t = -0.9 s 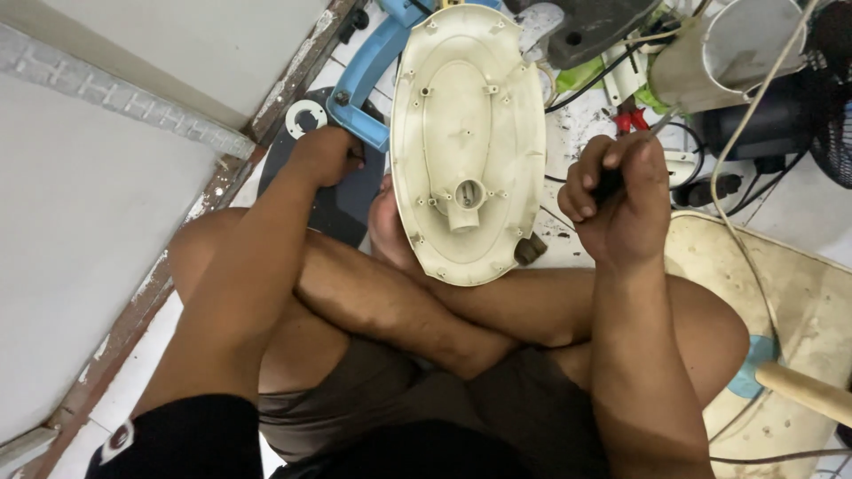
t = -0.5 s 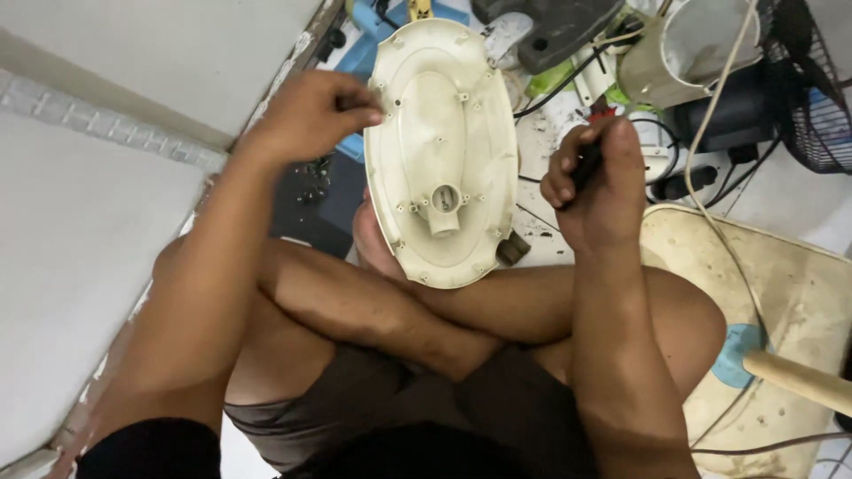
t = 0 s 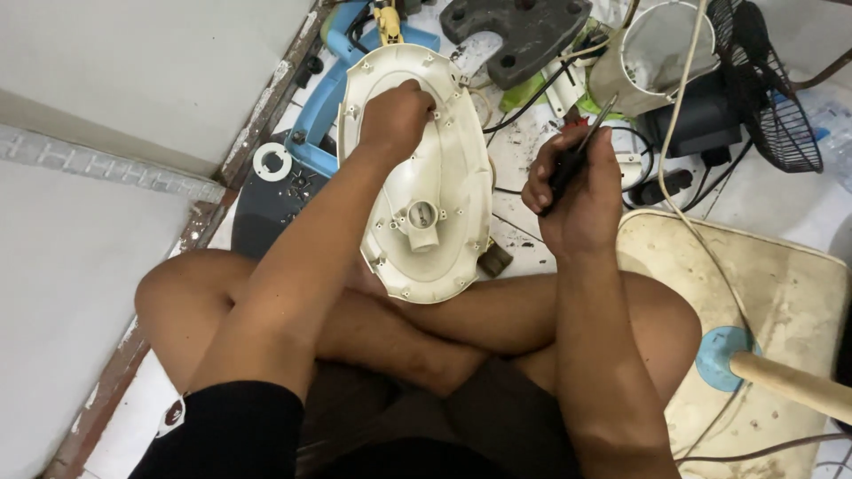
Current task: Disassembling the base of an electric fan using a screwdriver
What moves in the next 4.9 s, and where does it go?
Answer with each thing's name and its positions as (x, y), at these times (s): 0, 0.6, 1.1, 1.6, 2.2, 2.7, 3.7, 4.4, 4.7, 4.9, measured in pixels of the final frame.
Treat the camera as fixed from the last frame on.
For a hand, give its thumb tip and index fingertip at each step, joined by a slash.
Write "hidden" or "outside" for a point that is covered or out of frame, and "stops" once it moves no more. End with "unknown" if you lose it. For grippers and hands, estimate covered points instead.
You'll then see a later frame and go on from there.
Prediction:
black-handled screwdriver: (578, 149) (582, 155) (556, 151) (483, 138) (458, 122) (451, 119) (428, 109) (434, 101) (422, 97) (428, 102)
left hand: (426, 115)/(424, 116) (406, 118)/(415, 124) (425, 121)/(421, 124) (440, 118)/(430, 123) (440, 123)/(428, 124) (443, 123)/(431, 120) (444, 119)/(433, 119) stops
right hand: (604, 132)/(562, 148) (610, 134)/(570, 149) (556, 165)/(546, 109) (483, 148)/(486, 132) (459, 126)/(455, 122) (457, 121)/(458, 126) (448, 114)/(437, 100) (423, 82)/(462, 84) (438, 93)/(427, 85) (428, 90)/(448, 75)

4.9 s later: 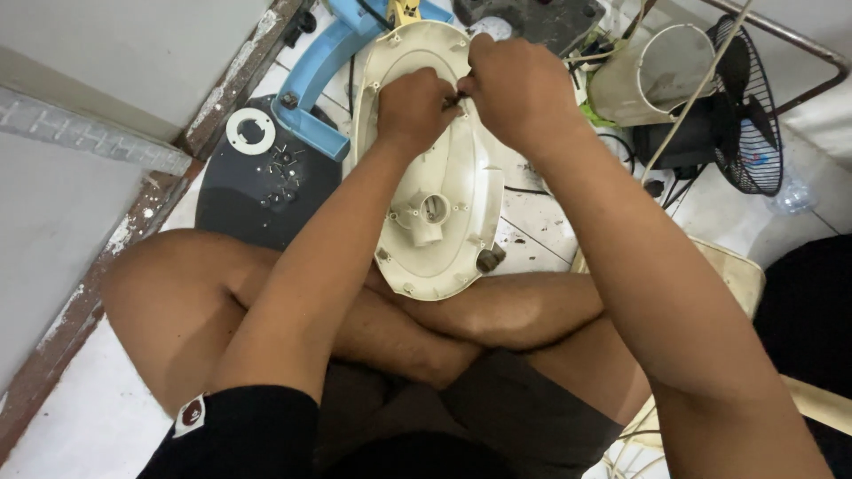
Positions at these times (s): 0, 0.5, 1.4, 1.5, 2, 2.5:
right hand: (468, 80)/(491, 66) (478, 87)/(458, 76) (498, 92)/(481, 60) (496, 86)/(490, 85) (512, 104)/(482, 96) (456, 91)/(484, 69)

